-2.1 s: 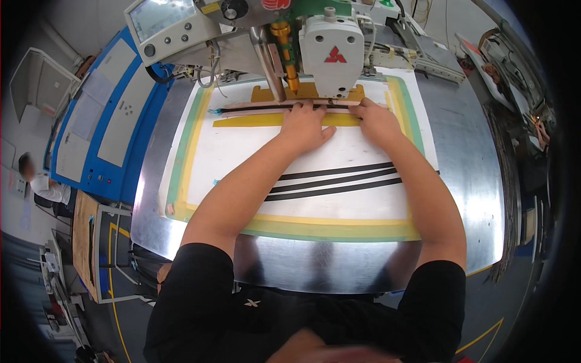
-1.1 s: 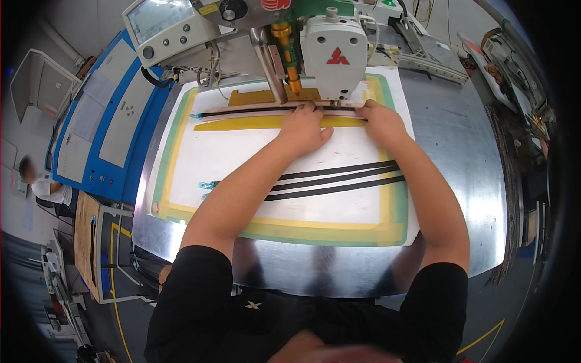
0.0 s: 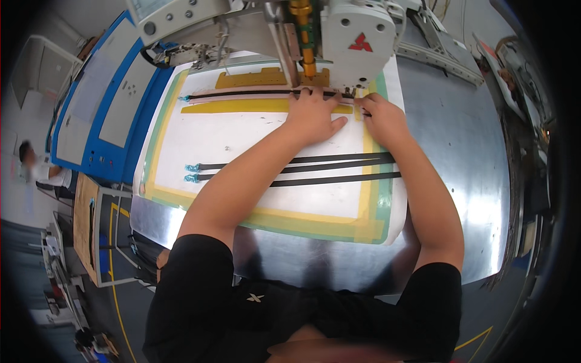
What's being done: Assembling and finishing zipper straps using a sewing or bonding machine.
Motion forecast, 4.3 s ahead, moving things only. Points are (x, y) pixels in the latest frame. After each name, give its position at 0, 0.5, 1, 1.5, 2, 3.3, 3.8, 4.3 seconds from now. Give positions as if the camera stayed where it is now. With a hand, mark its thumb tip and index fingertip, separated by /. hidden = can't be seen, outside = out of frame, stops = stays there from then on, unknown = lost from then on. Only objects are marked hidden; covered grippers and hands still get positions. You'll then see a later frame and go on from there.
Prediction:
black strap with blue clasp: (265, 92) (270, 91) (259, 94) (249, 147) (226, 170) (529, 184) hidden (464, 362)
black strap with blue clasp: (300, 161) (300, 161) (300, 161) (300, 161) (300, 161) (296, 152) (281, 130) (268, 103)
small black thread snips: (365, 111) (362, 112) (357, 113) (359, 107) (340, 105) hidden hidden hidden
left hand: (341, 119)/(335, 94) (202, 97)/(194, 94) (171, 102)/(168, 118) (152, 190)/(155, 202) (143, 214)/(145, 226) (197, 167)/(197, 157) (184, 148)/(186, 144) (177, 141)/(180, 135)
right hand: (368, 113)/(357, 104) (364, 112)/(356, 102) (359, 116)/(351, 104) (364, 114)/(361, 101) (348, 110)/(342, 101) unknown

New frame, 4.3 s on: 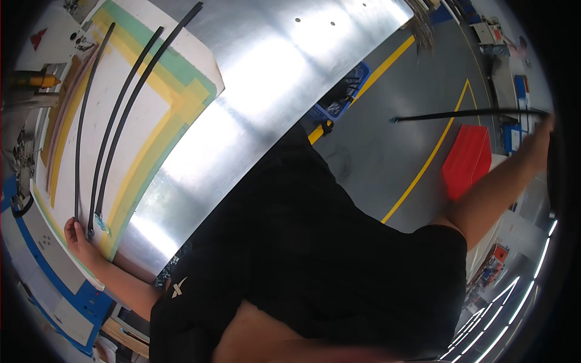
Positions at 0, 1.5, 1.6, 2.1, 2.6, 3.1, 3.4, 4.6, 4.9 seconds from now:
black strap with blue clasp: (83, 118) (109, 111) (111, 109) (154, 54) (166, 29) (150, 23) (150, 25) (135, 36) (134, 38)
small black thread snips: hidden (181, 95) (148, 120) (113, 130) (93, 119) (86, 101) (85, 105) hidden hidden
left hand: (74, 224)/(72, 218) (77, 214)/(75, 206) (76, 207)/(75, 198) (82, 151)/(85, 141) (81, 132)/(70, 122) (78, 140)/(75, 130) (76, 148)/(74, 130) (74, 150)/(71, 136) (71, 153)/(67, 133)

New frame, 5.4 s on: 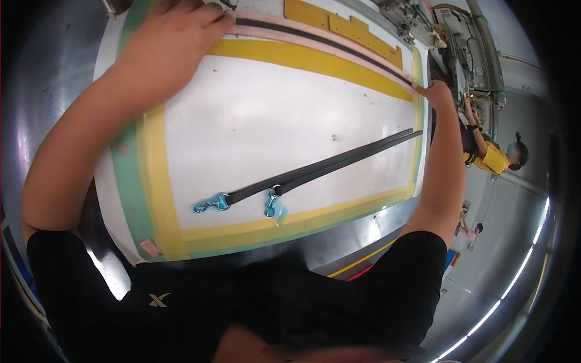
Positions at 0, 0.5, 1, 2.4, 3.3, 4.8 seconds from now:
black strap with blue clasp: (327, 43) (333, 45) (337, 46) (339, 46) stops
left hand: (188, 36)/(223, 14) (227, 48)/(233, 22) (221, 59)/(224, 26) (217, 58)/(219, 18) (222, 60)/(220, 20) (236, 54)/(228, 31)
right hand: (412, 85)/(427, 91) (413, 92)/(414, 90) (269, 43)/(261, 26) (270, 46)/(256, 30) (274, 46)/(259, 29) (300, 51)/(284, 30)

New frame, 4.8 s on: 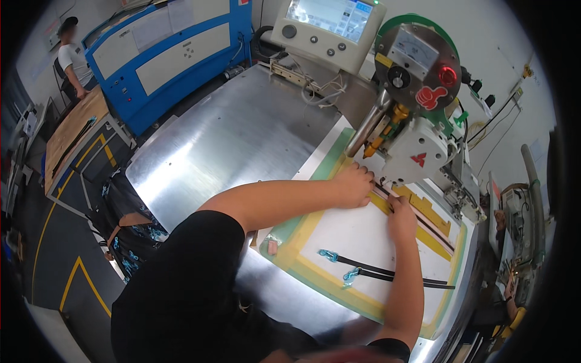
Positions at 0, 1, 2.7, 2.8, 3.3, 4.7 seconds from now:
black strap with blue clasp: (416, 216) (399, 198) (391, 181) (391, 181) (383, 173) (383, 173)
left hand: (365, 201)/(366, 188) (369, 201)/(367, 184) (399, 217)/(399, 200) (401, 218)/(402, 201) (407, 221)/(406, 203) (418, 231)/(418, 209)
right hand: (395, 213)/(391, 199) (400, 213)/(394, 198) (425, 224)/(420, 207) (425, 225)/(419, 208) (439, 236)/(434, 222) (439, 231)/(434, 220)

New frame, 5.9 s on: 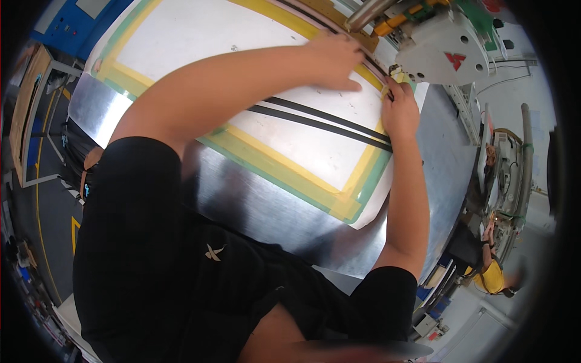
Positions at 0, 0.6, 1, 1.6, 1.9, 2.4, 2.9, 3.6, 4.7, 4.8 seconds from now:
black strap with blue clasp: (304, 13) (327, 35) (329, 34) (327, 34) (320, 30) (357, 57) (376, 77) (381, 84) (375, 77) (375, 75)
black strap with blue clasp: (300, 107) (300, 107) (300, 107) (300, 107) (319, 127) (322, 127) (324, 119) stops
black strap with blue clasp: (318, 124) (318, 124) (318, 124) (318, 124) (336, 139) (336, 140) (341, 134) stops
small black thread snips: hidden (403, 111) (400, 94) (396, 109) (357, 144) (350, 143) (353, 112) (355, 74) (353, 83) (353, 81)
left hand: (357, 90)/(361, 58) (259, 17)/outside (256, 14)/outside (256, 12)/outside (261, 14)/outside (293, 37)/(289, 15) (306, 60)/(315, 39) (307, 73)/(320, 42) (310, 61)/(317, 37) (310, 62)/(317, 37)
right hand: (389, 96)/(387, 78) (401, 112)/(402, 98) (396, 99)/(401, 87) (380, 110)/(387, 99) (343, 149)/(350, 139) (336, 146)/(345, 138) (357, 102)/(362, 102) (351, 68)/(355, 65) (352, 82)/(347, 62) (353, 79)/(348, 59)

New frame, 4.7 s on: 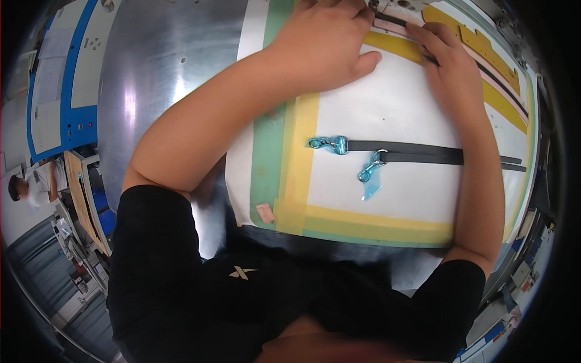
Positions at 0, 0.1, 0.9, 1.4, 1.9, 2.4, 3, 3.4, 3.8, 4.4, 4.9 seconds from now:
black strap with blue clasp: (458, 50) (459, 48) (462, 53) (461, 51) (459, 46) (453, 44) (453, 44) (439, 30) (429, 25) (423, 20) (416, 14)
small black thread snips: (430, 58) (431, 57) (433, 60) (430, 59) (416, 49) hidden hidden hidden hidden hidden hidden
left hand: (375, 53)/(362, 11) (374, 54)/(361, 10) (374, 52)/(357, 6) (376, 51)/(357, 5) (375, 53)/(359, 11) (372, 53)/(361, 11) (378, 47)/(362, 18) (391, 50)/(369, 25) (394, 48)/(377, 17) (413, 51)/(395, 22) (428, 58)/(417, 26)
right hand: (428, 57)/(411, 30) (429, 53)/(412, 27) (433, 53)/(412, 26) (429, 54)/(410, 27) (417, 50)/(402, 25) (428, 52)/(410, 28) (438, 50)/(423, 27) (439, 49)/(420, 26) (458, 55)/(443, 34) (457, 55)/(440, 32) (471, 62)/(457, 39)

